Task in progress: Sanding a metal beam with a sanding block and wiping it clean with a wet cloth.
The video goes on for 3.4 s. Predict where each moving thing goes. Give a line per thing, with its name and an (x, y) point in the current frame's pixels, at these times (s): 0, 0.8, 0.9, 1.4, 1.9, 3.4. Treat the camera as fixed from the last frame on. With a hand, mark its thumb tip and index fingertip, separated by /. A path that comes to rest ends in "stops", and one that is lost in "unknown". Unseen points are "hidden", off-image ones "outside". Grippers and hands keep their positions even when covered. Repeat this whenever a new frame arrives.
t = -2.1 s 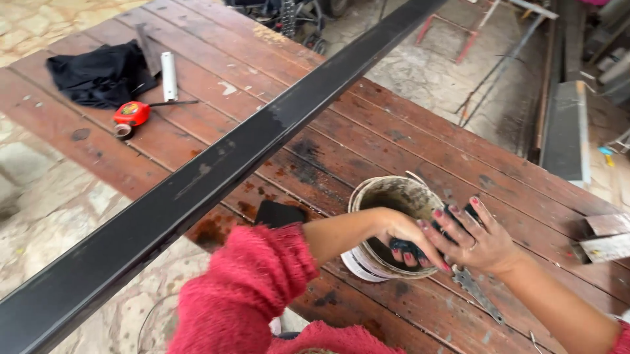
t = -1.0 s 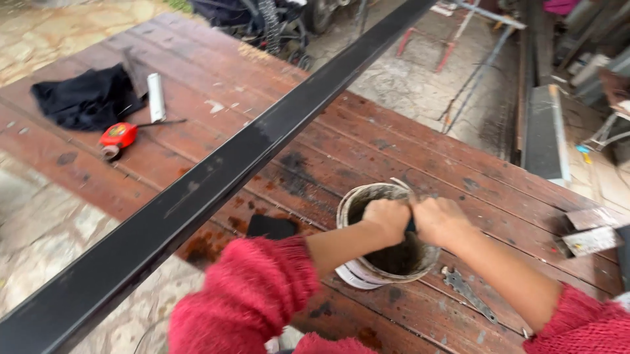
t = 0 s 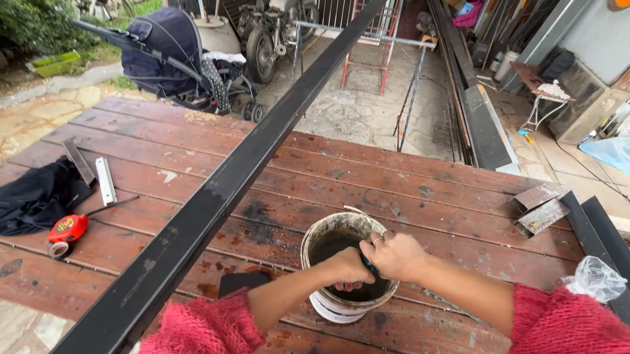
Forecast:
dark teal cloth: (368, 264) (361, 241) (360, 235) (358, 227) outside outside
left hand: (372, 283)/(363, 278) (360, 249)/(347, 228) (359, 242)/(346, 221) (355, 255)/(336, 223) outside outside
right hand: (376, 262)/(372, 246) (369, 244)/(356, 223) (369, 240)/(360, 217) (391, 221)/(393, 200) outside outside

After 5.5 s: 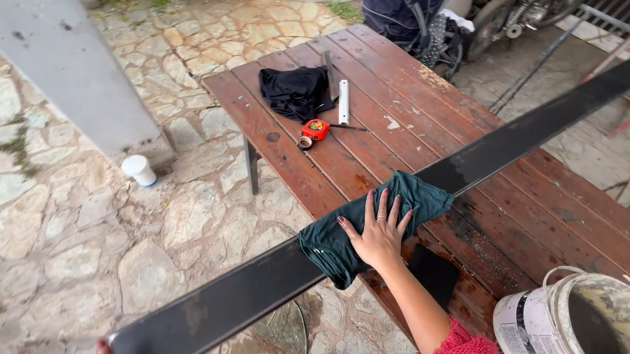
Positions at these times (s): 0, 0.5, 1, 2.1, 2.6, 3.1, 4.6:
dark teal cloth: (372, 224) (448, 182) (464, 175) (175, 346) (233, 303) (243, 280) hidden
black sandpaper sheet: (434, 275) (434, 275) (434, 275) (434, 275) (434, 275) (422, 280) outside
right hand: (341, 219)/(371, 193) (427, 154)/(455, 146) (432, 157)/(459, 147) outside outside/(308, 339) (447, 286)/(451, 286) outside

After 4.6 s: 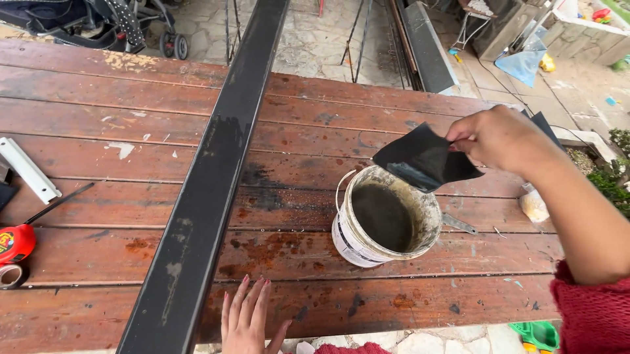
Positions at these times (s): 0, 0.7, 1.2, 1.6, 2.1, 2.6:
black sandpaper sheet: (425, 159) (397, 173) (414, 182) (403, 185) (305, 208) (279, 277)
left hand: (291, 319)/(268, 281) (282, 327)/(265, 294) (286, 329)/(270, 298) (281, 337)/(265, 305) (266, 345)/(244, 310) (280, 336)/(262, 309)
right hand: (456, 147)/(447, 147) (434, 163)/(412, 159) (447, 191)/(435, 189) (432, 191)/(421, 186) (344, 224)/(336, 205) (344, 288)/(346, 273)

